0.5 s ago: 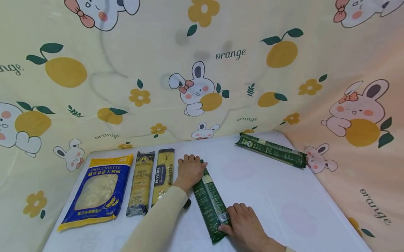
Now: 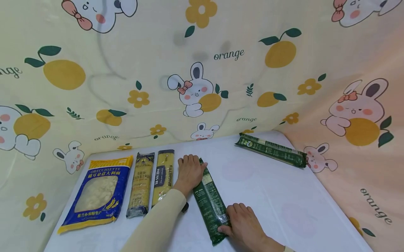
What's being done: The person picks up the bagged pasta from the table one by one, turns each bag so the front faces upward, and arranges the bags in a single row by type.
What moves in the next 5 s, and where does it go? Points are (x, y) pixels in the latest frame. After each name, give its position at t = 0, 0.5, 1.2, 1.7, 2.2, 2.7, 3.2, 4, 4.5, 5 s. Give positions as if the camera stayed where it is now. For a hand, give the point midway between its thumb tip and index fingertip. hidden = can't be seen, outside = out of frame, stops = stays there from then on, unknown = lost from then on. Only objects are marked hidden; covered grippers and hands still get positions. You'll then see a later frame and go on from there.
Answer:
green Olivoila spaghetti bag: (208, 201) (205, 189) (206, 186) (205, 186) (204, 186) (203, 186) (203, 187) (202, 190) (203, 191) (204, 196)
left hand: (205, 162) (201, 152) (205, 148) (198, 142) (195, 145) (197, 144) (198, 146) (189, 150) (190, 154) (192, 165)
right hand: (226, 222) (224, 212) (222, 215) (220, 211) (216, 213) (208, 218) (215, 204) stops

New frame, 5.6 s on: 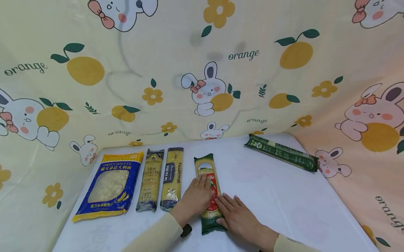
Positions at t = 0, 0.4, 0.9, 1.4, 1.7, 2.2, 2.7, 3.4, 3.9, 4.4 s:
green Olivoila spaghetti bag: (208, 191) (201, 179) stops
green Olivoila spaghetti bag: (282, 153) (282, 153) (282, 153) (282, 153) (281, 152) (281, 153) (267, 159) (242, 178) (228, 191) (230, 198)
left hand: (216, 186) (208, 172) (210, 173) (212, 179) (212, 180) unknown
right hand: (219, 210) (209, 196) (223, 184) (279, 155) (287, 153) (284, 159) (277, 171) (247, 199) (230, 216) (241, 219)

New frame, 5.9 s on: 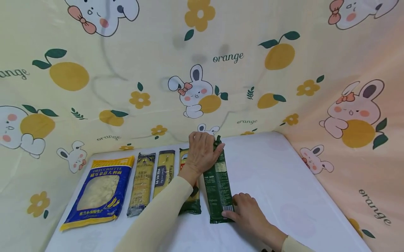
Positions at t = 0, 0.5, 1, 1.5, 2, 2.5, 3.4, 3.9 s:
green Olivoila spaghetti bag: (217, 181) (216, 180) (217, 179) (213, 179) (210, 179) (211, 184) (219, 192) (219, 190)
left hand: (221, 143) (218, 138) (215, 137) (210, 139) (206, 142) (203, 144) (209, 151) (207, 184)
right hand: (230, 210) (230, 209) (230, 204) (223, 207) (219, 197) (221, 202) (230, 202) (225, 200)

